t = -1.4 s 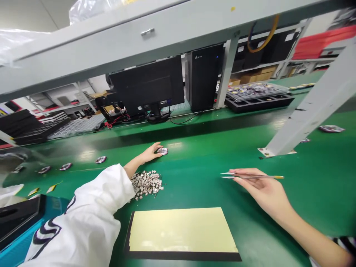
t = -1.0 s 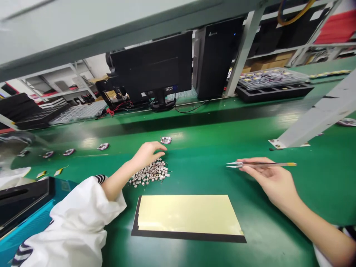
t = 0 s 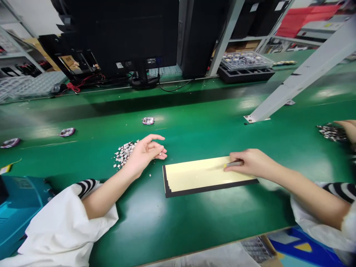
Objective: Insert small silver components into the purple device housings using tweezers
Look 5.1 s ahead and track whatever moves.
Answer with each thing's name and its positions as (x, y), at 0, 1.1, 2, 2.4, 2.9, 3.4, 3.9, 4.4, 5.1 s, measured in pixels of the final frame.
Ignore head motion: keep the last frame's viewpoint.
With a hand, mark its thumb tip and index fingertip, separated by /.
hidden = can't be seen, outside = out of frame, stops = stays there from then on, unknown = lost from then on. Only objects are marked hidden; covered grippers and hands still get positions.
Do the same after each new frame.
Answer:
metal tweezers with yellow end: (233, 165) (167, 187) (195, 157) (194, 157) (194, 160) (194, 160) (198, 158) (203, 148) (173, 199)
small silver component: (161, 154) (176, 161) (177, 162) (177, 162) (176, 166) (176, 167) (179, 173) (189, 160) (200, 146)
left hand: (166, 145)/(163, 141) (179, 164)/(180, 158) (178, 163)/(180, 158) (177, 164)/(178, 160) (177, 167)/(176, 165) (178, 168)/(177, 168) (179, 176)/(179, 175) (170, 157)/(172, 153) (169, 153)/(170, 151)
right hand: (226, 165)/(237, 166) (173, 186)/(170, 184) (181, 160)/(184, 165) (181, 161)/(183, 165) (179, 166)/(180, 167) (179, 167)/(180, 168) (182, 172)/(192, 173) (192, 155)/(193, 152) (179, 185)/(166, 185)

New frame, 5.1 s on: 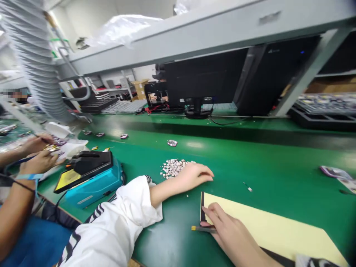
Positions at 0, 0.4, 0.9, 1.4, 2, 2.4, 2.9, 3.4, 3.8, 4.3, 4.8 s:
metal tweezers with yellow end: (207, 230) (203, 223) (207, 214) (218, 203) (234, 189) (234, 189) (239, 189) (241, 192) (233, 194) (243, 192) (266, 180)
small silver component: hidden hidden hidden (215, 184) (214, 186) (214, 186) (216, 190) (217, 190) (217, 192) (218, 193) (248, 185)
left hand: (213, 179)/(213, 178) (221, 197)/(225, 195) (219, 197)/(224, 195) (212, 182)/(216, 177) (213, 188)/(216, 175) (215, 187)/(216, 177) (216, 191)/(213, 185) (217, 194)/(212, 185) (218, 194)/(215, 189) (219, 197)/(216, 191) (198, 159)/(204, 159)
right hand: (217, 219)/(202, 211) (218, 219)/(204, 209) (206, 213)/(205, 218) unknown

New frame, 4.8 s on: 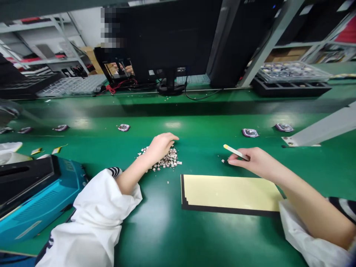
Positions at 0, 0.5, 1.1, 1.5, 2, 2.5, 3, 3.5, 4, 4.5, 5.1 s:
metal tweezers with yellow end: (238, 154) (237, 150) (185, 210) (187, 204) (210, 166) (209, 166) (210, 165) (212, 169) (223, 152) (228, 153) (216, 182)
small silver component: hidden hidden hidden (194, 174) (193, 171) (193, 172) (194, 174) (196, 171) hidden hidden (224, 158)
left hand: (175, 144)/(181, 143) (172, 145)/(180, 142) (192, 162)/(193, 161) (195, 176)/(201, 173) (193, 174)/(194, 160) (194, 175)/(197, 163) (196, 176)/(198, 168) (198, 176)/(198, 166) (180, 151)/(187, 149) (182, 146)/(186, 144) (192, 173)/(193, 170)
right hand: (224, 161)/(229, 164) (221, 159)/(224, 160) (192, 206)/(186, 203) (191, 204)/(188, 204) (197, 172)/(198, 174) (196, 173)/(197, 177) (194, 175)/(200, 178) (206, 184)/(208, 182) (216, 160)/(220, 165) (225, 160)/(235, 163) (222, 197)/(228, 191)

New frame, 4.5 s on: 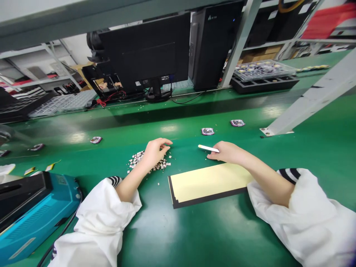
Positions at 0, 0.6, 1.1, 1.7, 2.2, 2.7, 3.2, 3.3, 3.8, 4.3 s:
metal tweezers with yellow end: (211, 149) (201, 177) (177, 203) (174, 211) (180, 183) (190, 162) (190, 162) (190, 162) (191, 161) (195, 160)
left hand: (169, 148)/(172, 145) (178, 171)/(180, 169) (178, 173)/(183, 173) (179, 173)/(184, 174) (177, 173)/(181, 171) (176, 170)/(177, 168) stops
right hand: (209, 156)/(217, 158) (207, 190)/(212, 184) (182, 199)/(178, 192) (181, 200)/(177, 196) (179, 189)/(181, 193) (178, 169)/(180, 172) (178, 169)/(179, 172) (178, 169)/(179, 172) (177, 169)/(179, 171) (181, 167)/(185, 170)

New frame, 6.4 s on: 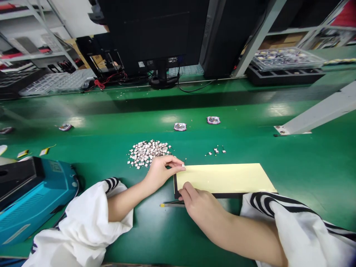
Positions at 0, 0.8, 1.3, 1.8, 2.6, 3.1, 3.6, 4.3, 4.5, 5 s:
metal tweezers with yellow end: (175, 204) (203, 158) (201, 163) (201, 164) (204, 162) (202, 162) (204, 166) (204, 160) (205, 154) (211, 141)
purple device housing: (180, 127) (180, 127) (180, 127) (180, 127) (180, 127) (180, 127) (180, 127) (180, 127) (180, 127) (152, 128)
small silver component: (182, 165) (180, 168) (182, 169) (182, 170) (183, 174) (184, 174) (184, 173) (185, 173) (191, 169) (210, 153)
left hand: (184, 168)/(184, 166) (182, 170)/(178, 168) (185, 173)/(181, 171) (185, 175)/(181, 173) (187, 179)/(183, 176) (188, 180)/(184, 177) (189, 179)/(184, 176) (189, 179)/(185, 176) (182, 164)/(182, 156) (154, 132)/(157, 124)
right hand: (188, 196)/(183, 196) (187, 165)/(190, 169) (184, 170)/(184, 174) (183, 170)/(185, 175) (184, 173)/(192, 177) (183, 176)/(189, 179) (185, 174)/(189, 176) (186, 172)/(187, 166) (189, 163)/(191, 164) (209, 145)/(209, 146)

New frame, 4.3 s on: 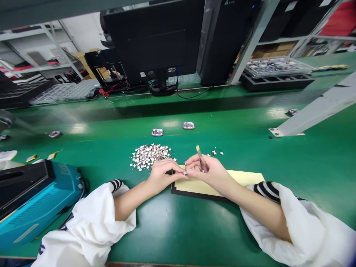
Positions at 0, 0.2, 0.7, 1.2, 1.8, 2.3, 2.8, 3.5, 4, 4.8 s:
metal tweezers with yellow end: (202, 160) (203, 155) (209, 143) (212, 159) (290, 188) (256, 194) (241, 204) (261, 197) (260, 194) (260, 192)
purple device housing: (157, 133) (157, 133) (154, 132) (147, 130) (183, 157) (190, 169) (190, 168) (193, 171) (186, 173) (191, 176)
small silver component: (185, 173) (191, 169) (208, 155) hidden hidden hidden hidden hidden hidden hidden
left hand: (189, 178)/(185, 176) (182, 165)/(182, 157) (155, 136)/(158, 129) (150, 134)/(150, 125) (183, 175)/(180, 134) (189, 187)/(190, 151) (192, 187)/(187, 185) (196, 192)/(181, 191) (196, 195)/(177, 193) (199, 200)/(187, 194)
right hand: (185, 171)/(187, 167) (188, 163)/(191, 164) (207, 147)/(207, 148) (202, 145)/(209, 171) (228, 198)/(237, 203) (226, 188)/(205, 195) (234, 221)/(228, 208) (225, 201)/(224, 189) (227, 198)/(222, 187) (223, 193)/(217, 189)

